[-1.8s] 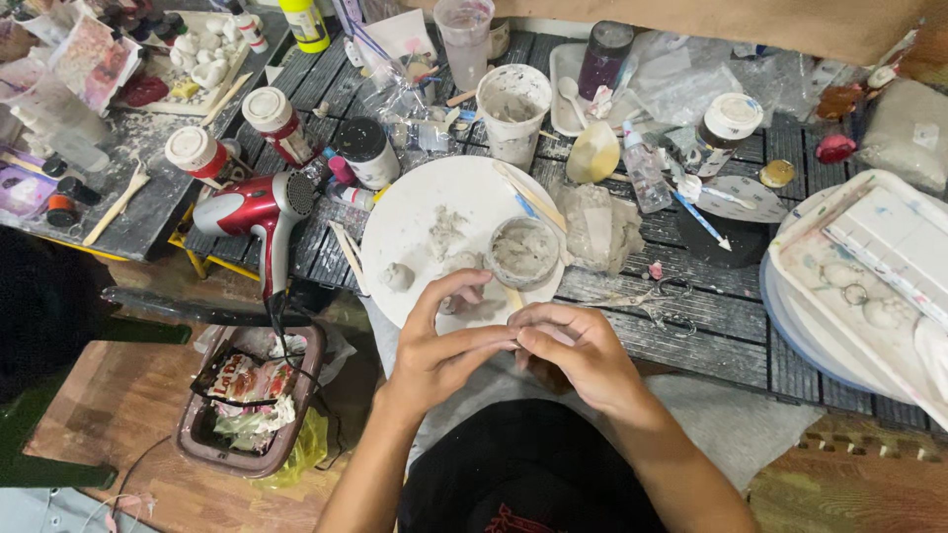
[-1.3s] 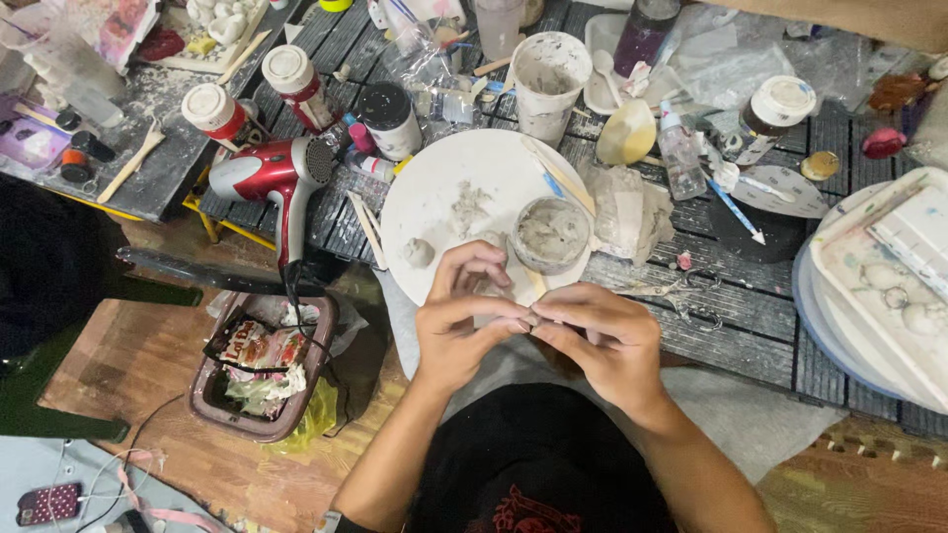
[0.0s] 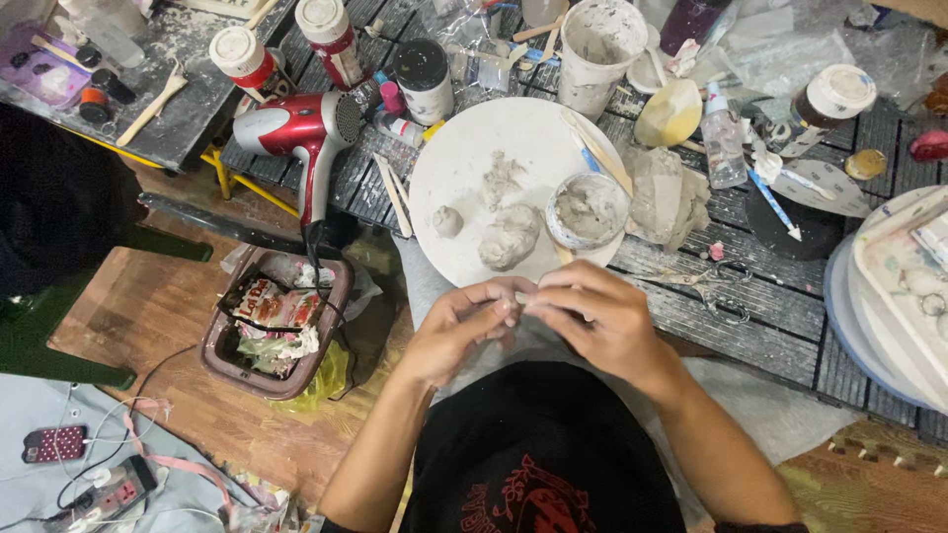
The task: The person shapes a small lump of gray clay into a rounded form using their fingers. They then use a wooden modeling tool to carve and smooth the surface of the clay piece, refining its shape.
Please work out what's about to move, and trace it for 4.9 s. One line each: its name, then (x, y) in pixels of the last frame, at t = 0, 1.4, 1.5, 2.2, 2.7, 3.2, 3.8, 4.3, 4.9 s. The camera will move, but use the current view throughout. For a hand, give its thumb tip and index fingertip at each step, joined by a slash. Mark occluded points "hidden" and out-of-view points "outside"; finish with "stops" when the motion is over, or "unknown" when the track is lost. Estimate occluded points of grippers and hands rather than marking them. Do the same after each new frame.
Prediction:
small gray clay piece: (520, 301) (475, 300) (481, 303) (551, 308) (571, 313) (569, 310) (596, 339) (601, 345) (597, 354)
left hand: (504, 304)/(527, 294) (467, 292)/(478, 296) (478, 301)/(485, 304) (538, 308)/(546, 304) (553, 313)/(559, 305) (551, 306)/(559, 304) (583, 345)/(584, 332) (591, 361)/(589, 322) (587, 359)/(589, 342)
right hand: (532, 309)/(532, 293) (487, 304)/(474, 275) (489, 318)/(481, 287) (557, 310)/(563, 295) (572, 323)/(582, 303) (573, 319)/(583, 289) (601, 328)/(609, 327) (606, 343)/(613, 335) (602, 363)/(608, 343)

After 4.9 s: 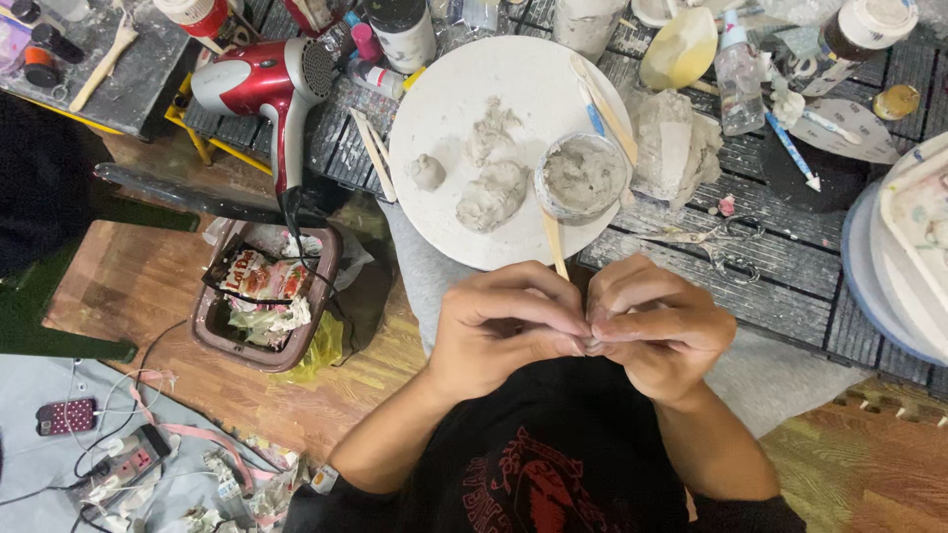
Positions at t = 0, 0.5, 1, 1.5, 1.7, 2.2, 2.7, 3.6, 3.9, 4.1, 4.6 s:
small gray clay piece: (590, 342) (592, 368) (589, 366) (593, 332) (595, 328) (589, 327) (584, 321) (598, 274) (599, 276) (599, 275) (598, 290)
left hand: (577, 348)/(580, 327) (580, 385)/(583, 356) (572, 372)/(572, 343) (575, 342)/(573, 320) (578, 338)/(573, 312) (574, 336)/(569, 317) (575, 327)/(570, 306) (580, 286)/(586, 270) (583, 283)/(588, 270) (586, 285)/(594, 271) (584, 293)/(593, 284)
right hand: (596, 353)/(604, 328) (612, 380)/(612, 358) (609, 380)/(603, 356) (613, 335)/(603, 319) (614, 335)/(607, 319) (603, 343)/(598, 315) (594, 329)/(595, 311) (611, 291)/(608, 254) (616, 284)/(612, 268) (622, 273)/(610, 266) (599, 298)/(617, 282)

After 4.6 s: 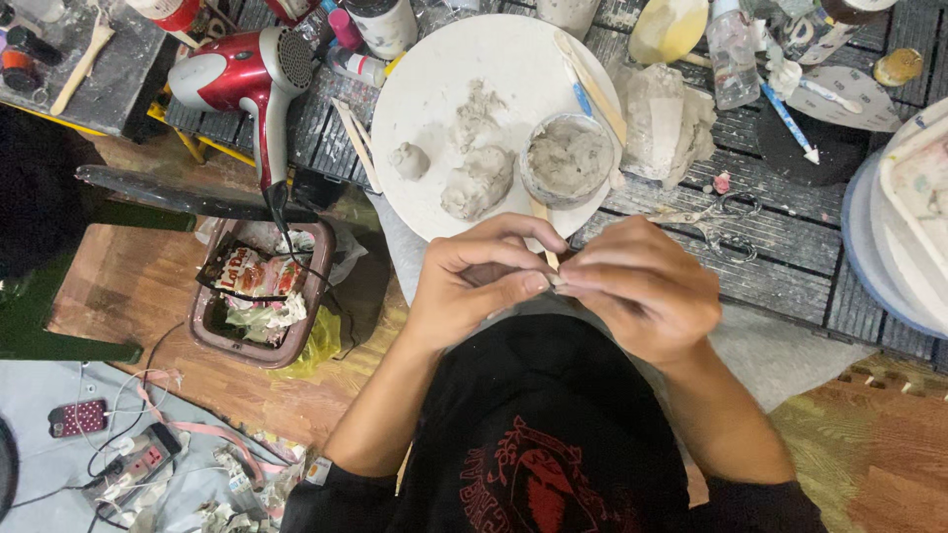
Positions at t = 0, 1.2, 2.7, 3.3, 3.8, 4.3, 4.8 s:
small gray clay piece: (554, 278) (545, 308) (545, 303) (534, 286) (531, 276) (498, 259) (448, 252)
round gray clay ball: (410, 160) (410, 160) (410, 160) (410, 160) (410, 160) (410, 160) (491, 262)
left hand: (541, 282)/(549, 272) (539, 325)/(547, 299) (520, 301)/(522, 297) (510, 295)/(510, 279) (392, 190)/(346, 140) (374, 192)/(347, 147) (437, 264)/(433, 214)
right hand: (556, 287)/(571, 269) (554, 319)/(568, 304) (554, 320)/(563, 287) (538, 301)/(540, 277) (545, 281)/(539, 277) (506, 259)/(501, 251) (464, 259)/(456, 236)

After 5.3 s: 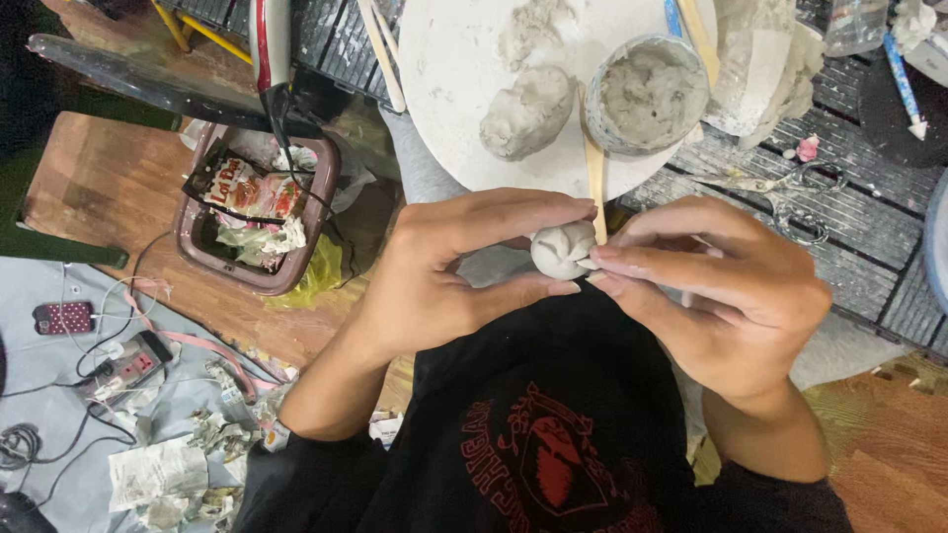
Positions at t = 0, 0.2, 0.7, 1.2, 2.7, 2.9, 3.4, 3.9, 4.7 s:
round gray clay ball: (561, 249) (563, 249) (568, 260) (576, 258) (612, 321) (606, 314) (553, 241) (570, 236) (629, 196)
wooden modeling knife: (595, 185) (595, 185) (595, 185) (595, 185) (595, 185) (595, 185) (595, 185) (595, 185) (777, 221)
left hand: (561, 291)/(576, 214) (566, 290)/(581, 207) (574, 309)/(598, 218) (592, 280)/(624, 216) (615, 379)/(667, 306) (609, 368)/(652, 303) (557, 235)/(591, 199) (567, 220)/(603, 185) (699, 223)/(748, 147)
right hand: (601, 274)/(616, 254) (606, 276)/(620, 254) (605, 295)/(630, 269) (616, 305)/(656, 266) (619, 367)/(650, 367) (609, 362)/(644, 366) (756, 139)/(767, 130) (624, 185)/(606, 165) (896, 237)/(871, 232)

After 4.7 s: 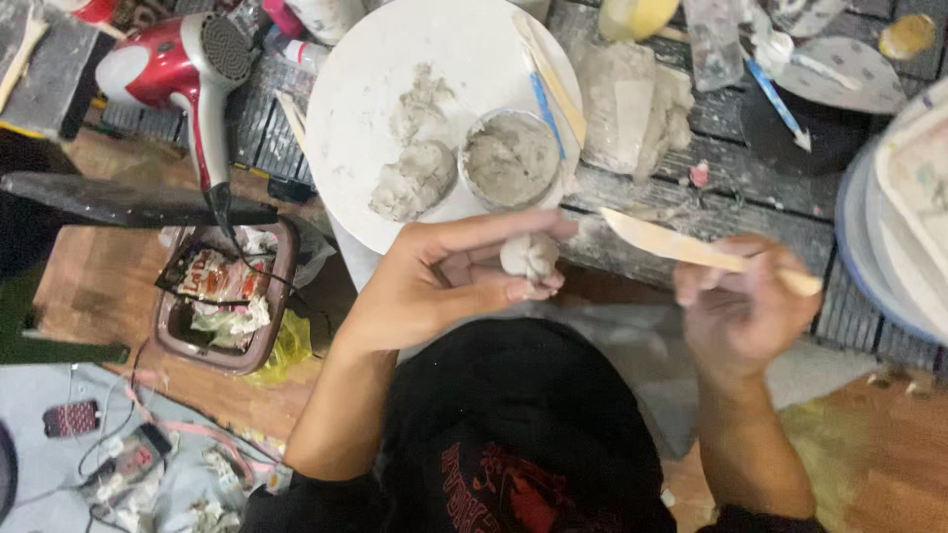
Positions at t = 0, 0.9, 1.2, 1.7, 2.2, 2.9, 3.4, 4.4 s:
round gray clay ball: (529, 255) (523, 244) (525, 214) (513, 187) (505, 191) (491, 215) (511, 266) (512, 295)
wooden modeling knife: (708, 253) (709, 386) (693, 349) (647, 302) (647, 327) (741, 319) (677, 250) (658, 257)
left hand: (521, 293)/(547, 215) (532, 299)/(515, 200) (537, 261)/(515, 172) (527, 229)/(500, 150) (520, 235)/(495, 149) (478, 231)/(505, 169) (510, 307)/(545, 240) (508, 339)/(544, 273)
right hand: (757, 273)/(734, 271) (736, 416)/(756, 366) (715, 390)/(740, 331) (666, 337)/(695, 297) (669, 367)/(708, 336) (808, 346)/(764, 311) (748, 231)/(694, 253) (708, 231)/(665, 270)

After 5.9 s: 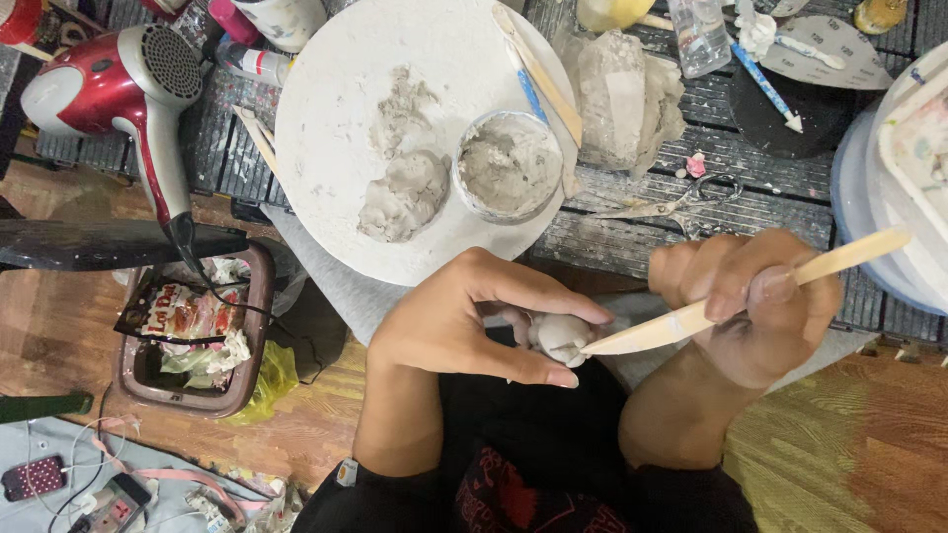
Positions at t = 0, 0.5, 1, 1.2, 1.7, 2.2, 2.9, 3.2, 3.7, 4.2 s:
round gray clay ball: (561, 336) (560, 344) (558, 351) (559, 350) (572, 313) (567, 310) (567, 259) (574, 282) (573, 291) (573, 296)
wooden modeling knife: (744, 296) (746, 306) (743, 313) (756, 309) (795, 303) (797, 337) (775, 305) (759, 313) (760, 316) (758, 321)
left hand: (557, 382)/(598, 320) (556, 391)/(597, 327) (552, 394)/(594, 336) (556, 393)/(596, 339) (592, 353)/(608, 292) (580, 317)/(583, 267) (584, 306)/(569, 212) (589, 326)/(583, 252) (589, 329)/(589, 267) (589, 335)/(591, 276)
right hand: (792, 280)/(732, 304) (798, 293)/(735, 319) (794, 305)/(729, 330) (808, 297)/(739, 327) (882, 295)/(799, 302) (891, 341)/(811, 329) (839, 339)/(795, 288) (806, 333)/(744, 289) (784, 349)/(740, 299) (796, 347)/(739, 302)

